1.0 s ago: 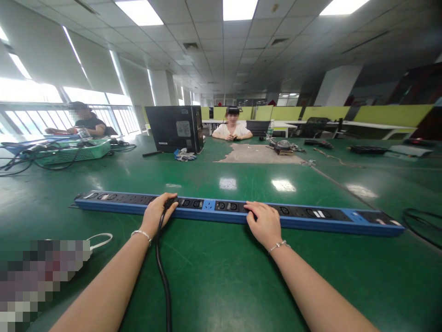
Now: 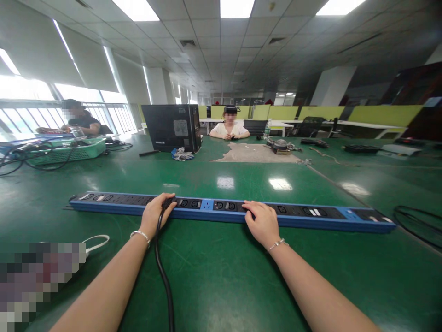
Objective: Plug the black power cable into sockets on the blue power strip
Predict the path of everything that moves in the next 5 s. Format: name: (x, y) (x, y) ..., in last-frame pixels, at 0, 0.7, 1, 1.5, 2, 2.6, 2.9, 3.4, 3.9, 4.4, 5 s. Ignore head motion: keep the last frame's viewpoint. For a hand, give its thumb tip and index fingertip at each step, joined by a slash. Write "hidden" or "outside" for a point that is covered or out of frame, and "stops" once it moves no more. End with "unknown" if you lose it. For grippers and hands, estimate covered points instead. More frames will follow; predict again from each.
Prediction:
black power cable: (158, 260) (157, 260) (189, 262) (191, 265) (191, 270) (190, 266) (190, 264) (226, 267) (233, 265) (241, 270) (242, 264)
left hand: (176, 203)/(174, 197) (177, 197)/(173, 191) (210, 201)/(208, 194) (210, 204)/(208, 197) (211, 207)/(211, 200) (211, 206)/(211, 199) (211, 206)/(211, 199) (248, 206)/(245, 198) (245, 201)/(242, 195) (249, 206)/(247, 200) (252, 209)/(249, 206)
right hand: (249, 213)/(242, 209) (249, 212)/(242, 209) (249, 212)/(242, 209) (249, 212)/(242, 209) (255, 211)/(246, 205) (258, 210)/(251, 205) (258, 210)/(251, 205) (263, 210)/(253, 202) stops

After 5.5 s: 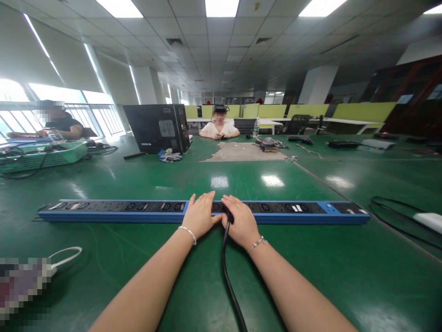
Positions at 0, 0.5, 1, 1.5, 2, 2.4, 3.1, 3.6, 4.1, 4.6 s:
black power cable: (224, 264) (226, 266) (225, 265) (228, 270) (306, 277) (297, 276) (296, 282) (348, 284) (347, 284) (341, 277)
right hand: (225, 215)/(220, 201) (226, 210)/(219, 202) (225, 207)/(226, 200) (225, 204)/(226, 196) (282, 202)/(279, 198) (278, 205)/(276, 199) (276, 205)/(276, 198) (327, 201)/(328, 197) (321, 202)/(321, 197) (318, 202)/(317, 198)

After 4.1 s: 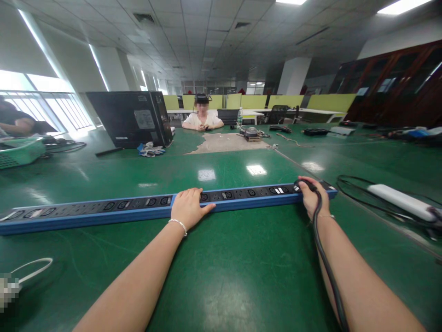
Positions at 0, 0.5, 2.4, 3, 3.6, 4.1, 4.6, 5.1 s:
black power cable: (320, 249) (316, 244) (336, 247) (328, 245) (326, 239) (326, 240) (331, 245) (328, 246)
right hand: (300, 183)/(300, 179) (297, 183)/(296, 180) (314, 183)/(310, 180) (305, 185)/(306, 182) (305, 186)/(305, 182) (306, 186)/(306, 182) (304, 182)/(301, 180) (301, 183)/(299, 181)

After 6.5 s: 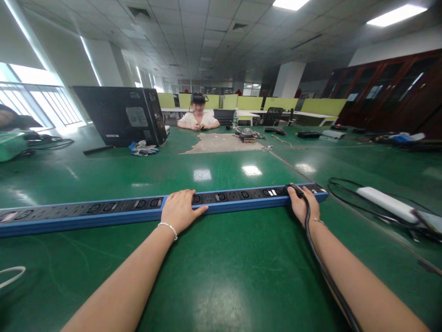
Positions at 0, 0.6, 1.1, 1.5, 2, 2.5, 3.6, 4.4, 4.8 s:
black power cable: (316, 253) (320, 254) (288, 256) (283, 253) (281, 248) (275, 245) (274, 248) (280, 245) (238, 255)
right hand: (291, 189)/(290, 186) (293, 181)/(287, 181) (260, 188)/(258, 188) (260, 188)/(259, 186) (259, 188)/(260, 187) (258, 192)/(257, 189) (256, 192)/(257, 185) (267, 185)/(263, 181) (219, 189)/(215, 191)

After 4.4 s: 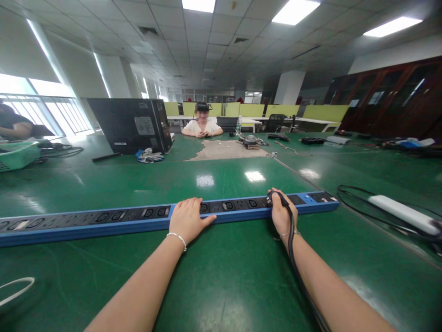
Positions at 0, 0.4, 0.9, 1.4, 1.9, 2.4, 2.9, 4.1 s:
black power cable: (292, 258) (249, 268) (236, 275) (224, 276) (219, 268) (217, 260) (216, 256) (217, 267)
left hand: (213, 215)/(202, 200) (214, 215)/(202, 201) (212, 214)/(203, 201) (211, 214)/(202, 201) (214, 218)/(223, 200) stops
right hand: (276, 194)/(271, 190) (226, 198)/(222, 200) (215, 198)/(217, 195) (214, 203)/(218, 197) (220, 214)/(217, 199) stops

